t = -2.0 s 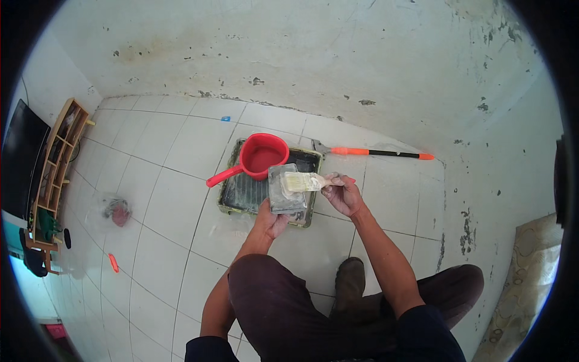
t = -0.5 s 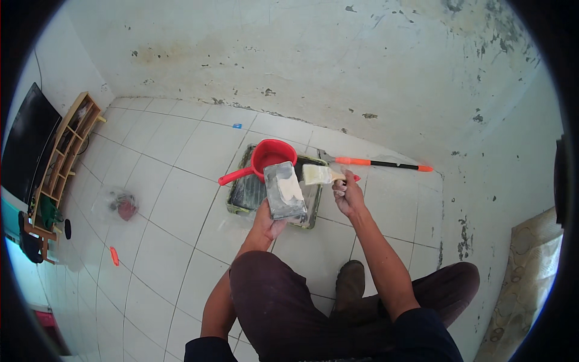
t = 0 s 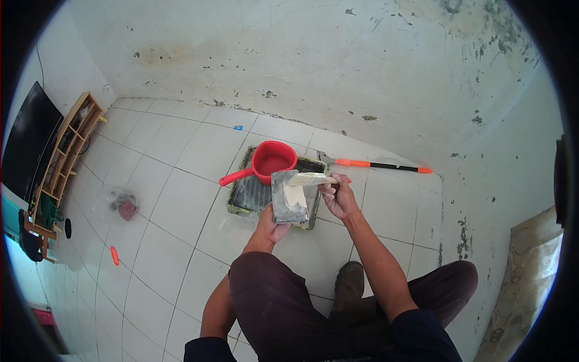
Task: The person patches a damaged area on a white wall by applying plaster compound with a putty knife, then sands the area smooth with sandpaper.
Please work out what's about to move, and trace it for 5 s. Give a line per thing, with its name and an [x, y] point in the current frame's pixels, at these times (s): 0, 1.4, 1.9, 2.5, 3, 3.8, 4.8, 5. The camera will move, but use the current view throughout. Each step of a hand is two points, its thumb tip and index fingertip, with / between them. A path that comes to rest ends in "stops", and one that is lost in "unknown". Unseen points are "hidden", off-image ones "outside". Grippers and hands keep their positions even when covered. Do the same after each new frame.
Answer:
gray rectangular plastering trowel: [289, 196] [278, 196] [279, 197] [288, 198] [287, 193] [282, 195] [306, 121] [329, 91]
paintbrush with red-tipped handle: [317, 179] [303, 201] [325, 183] [316, 189] [335, 181] [322, 191] [311, 215] [311, 215]
left hand: [278, 198]/[289, 193] [270, 196]/[279, 189] [271, 198]/[279, 192] [277, 199]/[286, 191] [277, 197]/[286, 190] [273, 198]/[282, 190] [298, 125]/[307, 113] [319, 101]/[325, 84]
right hand: [335, 173]/[329, 177] [298, 203]/[308, 205] [344, 169]/[337, 176] [335, 185]/[327, 185] [351, 176]/[343, 178] [328, 184]/[328, 189] [318, 179]/[316, 165] [334, 137]/[334, 117]

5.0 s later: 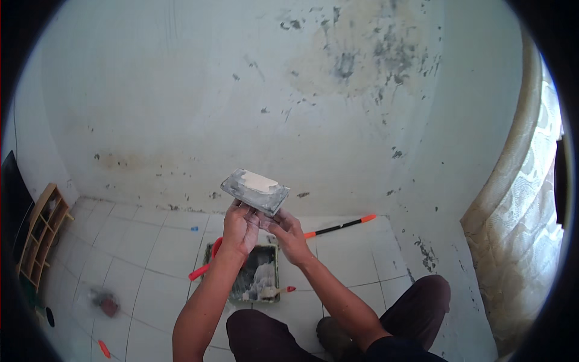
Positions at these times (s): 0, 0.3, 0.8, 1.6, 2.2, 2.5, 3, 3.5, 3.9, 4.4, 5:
gray rectangular plastering trowel: [255, 191] [292, 152] [346, 129] [399, 101] [391, 100] [387, 75] [396, 95] [397, 73] [390, 83] [384, 58] [410, 64]
left hand: [249, 201]/[251, 186] [284, 163]/[282, 148] [339, 139]/[330, 128] [337, 3]/[338, 4] [319, 10]/[329, 5] [321, 22]/[329, 8] unknown
right hand: [266, 224]/[264, 209] [295, 169]/[294, 165] [349, 140]/[345, 134] [403, 101]/[398, 101] [397, 100]/[394, 101] [392, 73]/[388, 78] [400, 93]/[397, 99] [402, 72]/[399, 77] [397, 81]/[394, 88] [393, 56]/[390, 63] [415, 62]/[414, 70]

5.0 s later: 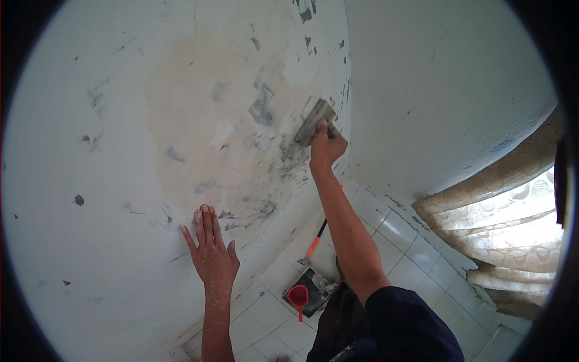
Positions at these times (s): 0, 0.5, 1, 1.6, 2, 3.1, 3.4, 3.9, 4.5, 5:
gray rectangular plastering trowel: [315, 122] [328, 160] [320, 138] [330, 161] [299, 157] [288, 140] [277, 155] [309, 173] [218, 166] [322, 166]
right hand: [322, 121]/[323, 124] [333, 157]/[327, 154] [328, 136]/[322, 134] [334, 159]/[330, 156] [306, 156]/[307, 158] [298, 140]/[297, 139] [289, 157]/[287, 149] [310, 174]/[306, 172] [231, 172]/[232, 159] [327, 164]/[323, 163]

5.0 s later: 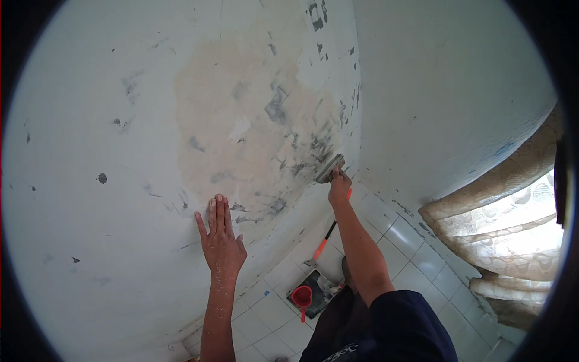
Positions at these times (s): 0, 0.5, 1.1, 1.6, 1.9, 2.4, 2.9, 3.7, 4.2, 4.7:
gray rectangular plastering trowel: [330, 168] [286, 144] [310, 97] [221, 44] [319, 51] [277, 8] [242, 29] [250, 11] [271, 101] [286, 2]
right hand: [335, 167]/[332, 165] [294, 141]/[293, 141] [317, 91]/[314, 93] [248, 41]/[261, 31] [322, 48]/[314, 51] [288, 3]/[290, 9] [248, 30]/[265, 22] [266, 8]/outside [273, 103]/[274, 89] [297, 3]/outside

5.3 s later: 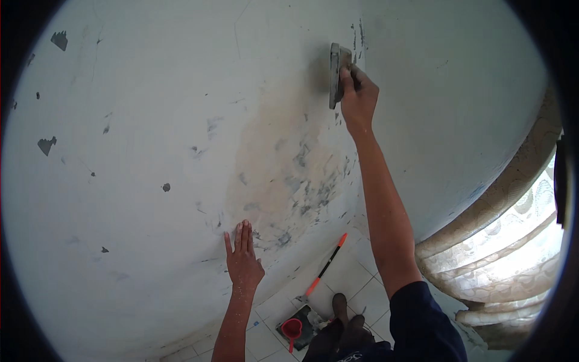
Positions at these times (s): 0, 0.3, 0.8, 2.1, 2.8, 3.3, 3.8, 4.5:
gray rectangular plastering trowel: [339, 72] [267, 119] [275, 95] [294, 97] [290, 91] [295, 122] [278, 106] [260, 116]
right hand: [340, 76]/[341, 73] [290, 121]/[294, 110] [279, 103]/[290, 93] [297, 102]/[307, 100] [302, 94]/[308, 85] [294, 125]/[301, 118] [279, 111]/[290, 106] [274, 130]/[279, 117]

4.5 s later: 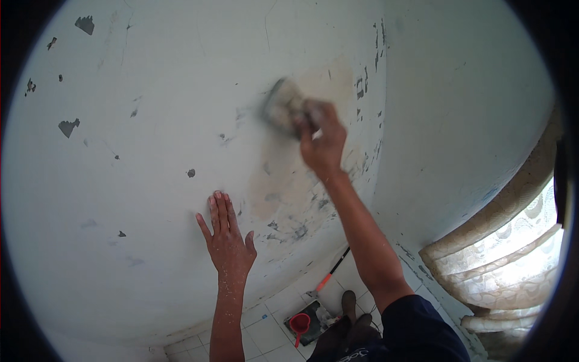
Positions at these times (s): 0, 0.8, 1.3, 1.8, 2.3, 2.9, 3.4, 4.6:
gray rectangular plastering trowel: [285, 109] [259, 156] [283, 123] [306, 83] [328, 102] [295, 109] [271, 172] [265, 121]
right hand: [298, 122]/[303, 110] [276, 147]/[283, 131] [296, 130]/[301, 118] [317, 93]/[325, 80] [323, 105]/[330, 102] [297, 117]/[306, 103] [291, 166]/[289, 154] [275, 134]/[284, 124]

